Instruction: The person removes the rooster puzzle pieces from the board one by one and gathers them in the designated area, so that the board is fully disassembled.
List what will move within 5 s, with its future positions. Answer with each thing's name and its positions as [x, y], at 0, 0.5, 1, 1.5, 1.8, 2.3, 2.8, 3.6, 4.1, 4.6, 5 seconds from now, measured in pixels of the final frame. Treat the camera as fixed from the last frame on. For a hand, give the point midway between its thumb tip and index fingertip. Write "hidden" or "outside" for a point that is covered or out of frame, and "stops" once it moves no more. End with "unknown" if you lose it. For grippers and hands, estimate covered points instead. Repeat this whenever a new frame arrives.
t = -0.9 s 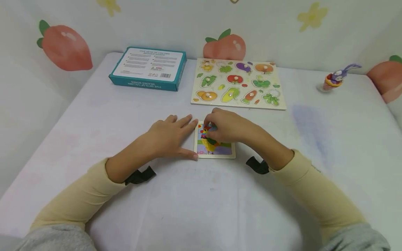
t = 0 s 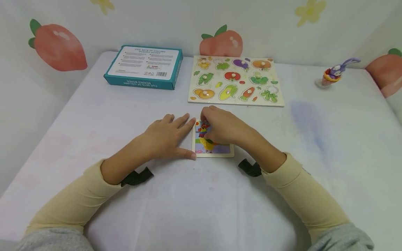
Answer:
rooster head puzzle piece with red sun: [201, 127] [200, 127] [203, 124] [212, 123] [220, 123] [236, 125] [245, 127] [244, 127] hidden hidden hidden
right hand: [202, 131] [199, 124] [205, 121] [214, 120] [223, 119] [238, 121] [246, 124] [243, 121] [210, 129] [208, 135] [207, 131]

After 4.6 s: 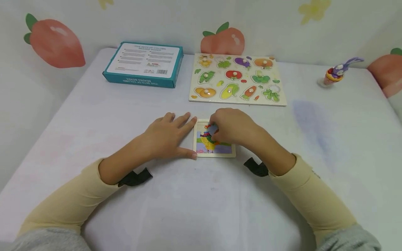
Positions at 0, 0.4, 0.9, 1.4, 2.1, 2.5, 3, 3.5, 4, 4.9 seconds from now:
blue puzzle piece with red comb: [211, 128] [212, 126] [212, 125] [212, 122] [214, 119] [221, 120] [235, 122] [252, 124] [265, 126] [267, 127]
right hand: [209, 134] [209, 130] [206, 128] [211, 121] [214, 117] [222, 118] [239, 119] [256, 120] [269, 123] [271, 123]

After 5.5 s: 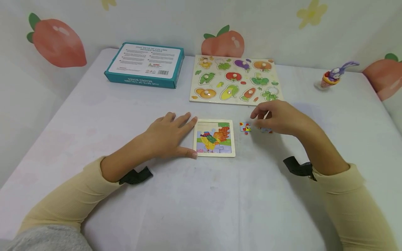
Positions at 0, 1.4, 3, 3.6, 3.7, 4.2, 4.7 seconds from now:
green puzzle piece with orange tail tip: [224, 128] [223, 127] [244, 126] [272, 127] [275, 127] [288, 129] [288, 130]
right hand: [252, 122] [221, 128] [245, 123] [273, 123] [276, 123] [290, 124] [291, 127]

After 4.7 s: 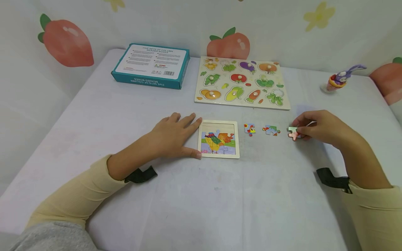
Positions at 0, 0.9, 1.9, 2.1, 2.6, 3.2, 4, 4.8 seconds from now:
rooster breast puzzle piece: [208, 138] [208, 138] [207, 138] [207, 138] [208, 138] [211, 138] [229, 138] [250, 142]
right hand: [296, 129] [262, 127] [206, 141] [206, 140] [206, 142] [211, 140] [233, 137] [255, 141]

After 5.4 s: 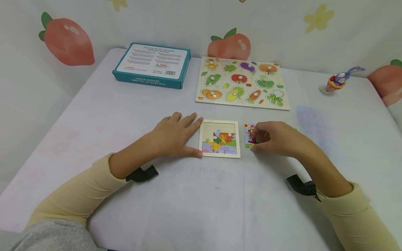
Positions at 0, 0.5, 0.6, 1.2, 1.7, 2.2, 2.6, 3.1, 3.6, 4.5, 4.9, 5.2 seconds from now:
rooster body puzzle piece with green feathers: [219, 137] [219, 137] [219, 137] [219, 137] [219, 137] [219, 137] [218, 138] [218, 137] [217, 138] [230, 138] [246, 139] [254, 141]
right hand: [253, 146] [253, 146] [253, 146] [252, 147] [253, 146] [238, 141] [217, 141] [216, 139] [216, 134] [231, 132] [246, 135] [256, 137]

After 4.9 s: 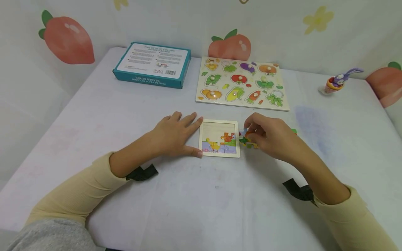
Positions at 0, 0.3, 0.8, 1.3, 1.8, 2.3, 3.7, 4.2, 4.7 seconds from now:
rooster body puzzle piece with green feathers: [246, 139] [254, 141] [266, 142] [271, 145] [274, 147] [273, 147] hidden hidden hidden
right hand: [245, 135] [256, 136] [269, 139] [273, 142] [275, 142] [273, 142] [231, 143] [231, 145] [233, 142]

